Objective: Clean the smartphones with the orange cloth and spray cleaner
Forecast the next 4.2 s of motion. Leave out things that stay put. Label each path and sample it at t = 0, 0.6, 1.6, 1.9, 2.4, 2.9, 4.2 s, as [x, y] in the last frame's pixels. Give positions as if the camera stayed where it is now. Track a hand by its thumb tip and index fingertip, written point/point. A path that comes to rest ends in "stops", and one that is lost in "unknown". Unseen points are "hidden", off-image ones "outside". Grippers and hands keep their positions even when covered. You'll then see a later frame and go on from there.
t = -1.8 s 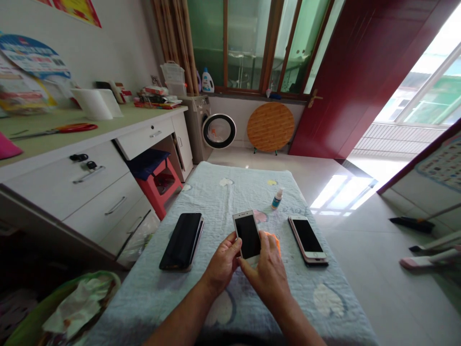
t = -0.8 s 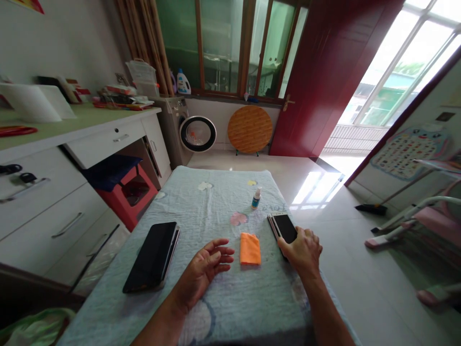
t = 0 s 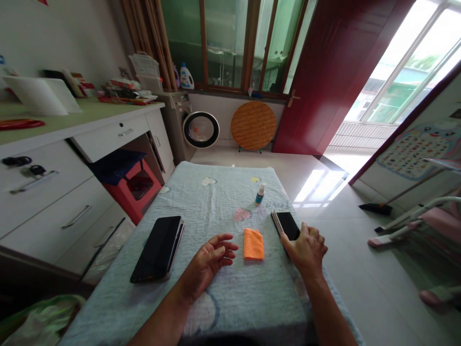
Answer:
black smartphone: [157, 247] [157, 247] [160, 244] [161, 244] [163, 242] [198, 237] [230, 245]
orange cloth: [254, 244] [249, 249] [233, 244] [233, 244] [235, 244] [236, 237] [246, 234]
left hand: [226, 248]/[232, 237] [226, 250]/[231, 238] [171, 250]/[154, 230] [172, 251]/[151, 231] [166, 248]/[152, 230] [196, 253]/[191, 227] [227, 274]/[227, 239]
right hand: [286, 232]/[302, 223] [256, 245]/[252, 237] [239, 249]/[240, 250] [240, 247]/[241, 250] [242, 248]/[240, 250] [243, 237]/[242, 240] [254, 227]/[252, 226]

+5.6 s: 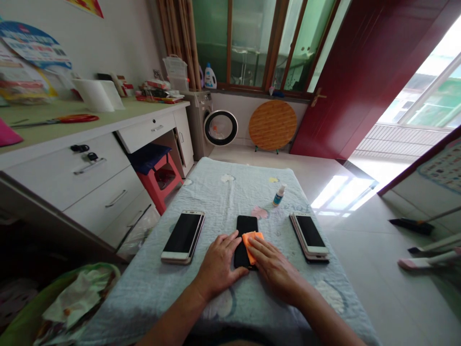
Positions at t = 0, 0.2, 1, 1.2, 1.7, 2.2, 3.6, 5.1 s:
orange cloth: [253, 244] [252, 231] [244, 236] [242, 248] [252, 256] [242, 248] [242, 239] [251, 226]
left hand: [246, 271]/[243, 239] [246, 271]/[243, 240] [249, 271]/[239, 231] [249, 271]/[239, 231] [246, 272]/[243, 239] [248, 272]/[240, 231] [244, 266]/[238, 237] [245, 263]/[239, 236]
right hand: [255, 262]/[245, 242] [255, 244]/[245, 229] [241, 247]/[230, 243] [240, 261]/[230, 259] [257, 267]/[245, 264] [242, 261]/[232, 262] [245, 241]/[238, 248] [254, 229]/[248, 232]

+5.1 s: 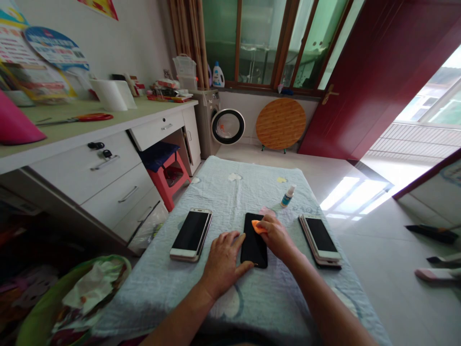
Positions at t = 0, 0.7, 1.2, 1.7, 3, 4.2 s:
orange cloth: [259, 227] [272, 226] [264, 226] [261, 258] [244, 239] [253, 256]
left hand: [253, 264]/[247, 236] [252, 267]/[246, 236] [253, 267]/[247, 237] [253, 267]/[248, 237] [250, 266]/[240, 228] [248, 267]/[250, 238]
right hand: [262, 230]/[256, 232] [272, 228]/[267, 222] [264, 230]/[258, 226] [264, 260]/[259, 269] [245, 239]/[242, 245] [255, 259]/[252, 267]

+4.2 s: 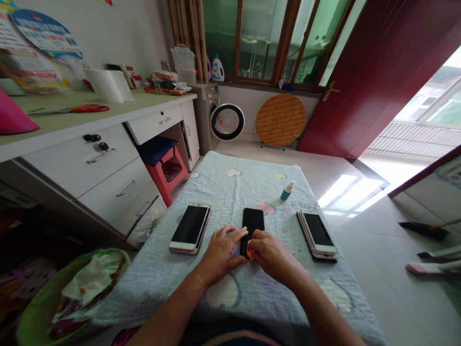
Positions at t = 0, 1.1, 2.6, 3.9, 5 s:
orange cloth: [251, 250] [258, 248] [247, 213] [261, 218] [266, 233]
left hand: [246, 260]/[248, 232] [248, 259]/[247, 230] [246, 258]/[248, 248] [246, 257]/[248, 250] [248, 259]/[247, 243]
right hand: [253, 252]/[250, 260] [263, 250]/[259, 257] [249, 213]/[245, 216] [264, 219]/[259, 219] [266, 234]/[265, 238]

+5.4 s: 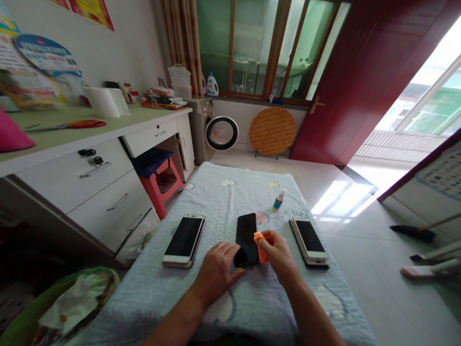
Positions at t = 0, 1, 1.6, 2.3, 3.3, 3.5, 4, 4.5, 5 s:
orange cloth: [261, 246] [249, 234] [255, 215] [243, 241] [256, 216] [256, 216] stops
left hand: [247, 271]/[243, 250] [235, 261]/[239, 252] [237, 259]/[239, 248] [236, 258]/[240, 252] [236, 255]/[237, 242] stops
right hand: [256, 237]/[257, 240] [247, 236]/[242, 234] [251, 215]/[248, 214] [242, 245]/[236, 243] [256, 211]/[253, 212] [256, 213]/[251, 213] [256, 218]/[252, 219] [256, 217]/[251, 217] [258, 220]/[253, 221]

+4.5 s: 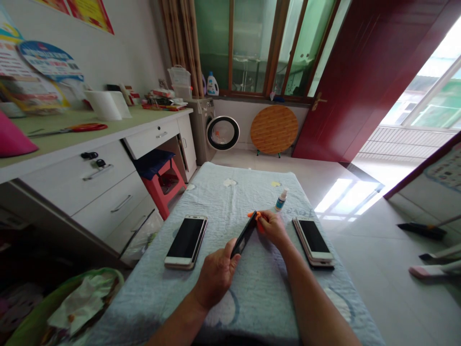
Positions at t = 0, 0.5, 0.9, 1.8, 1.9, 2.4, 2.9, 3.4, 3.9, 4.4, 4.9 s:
orange cloth: [259, 221] [258, 220] [257, 212] [238, 238] [245, 226] [260, 222] [261, 215] [260, 216] [263, 225] [260, 221] [254, 215]
left hand: [237, 256]/[238, 240] [238, 257]/[239, 242] [240, 258]/[240, 242] [241, 256]/[239, 257] [242, 257]/[240, 256] [241, 256]/[241, 255] [237, 255]/[241, 238] [237, 255]/[240, 237] [237, 254]/[240, 237] [235, 250]/[236, 235] [246, 263]/[245, 242]
right hand: [258, 217]/[253, 217] [260, 220]/[255, 221] [261, 214]/[255, 212] [242, 244]/[235, 248] [247, 230]/[241, 235] [260, 217]/[252, 216] [262, 213]/[257, 209] [261, 214]/[254, 210] [261, 218]/[256, 218] [260, 219]/[257, 215] [255, 223]/[248, 219]

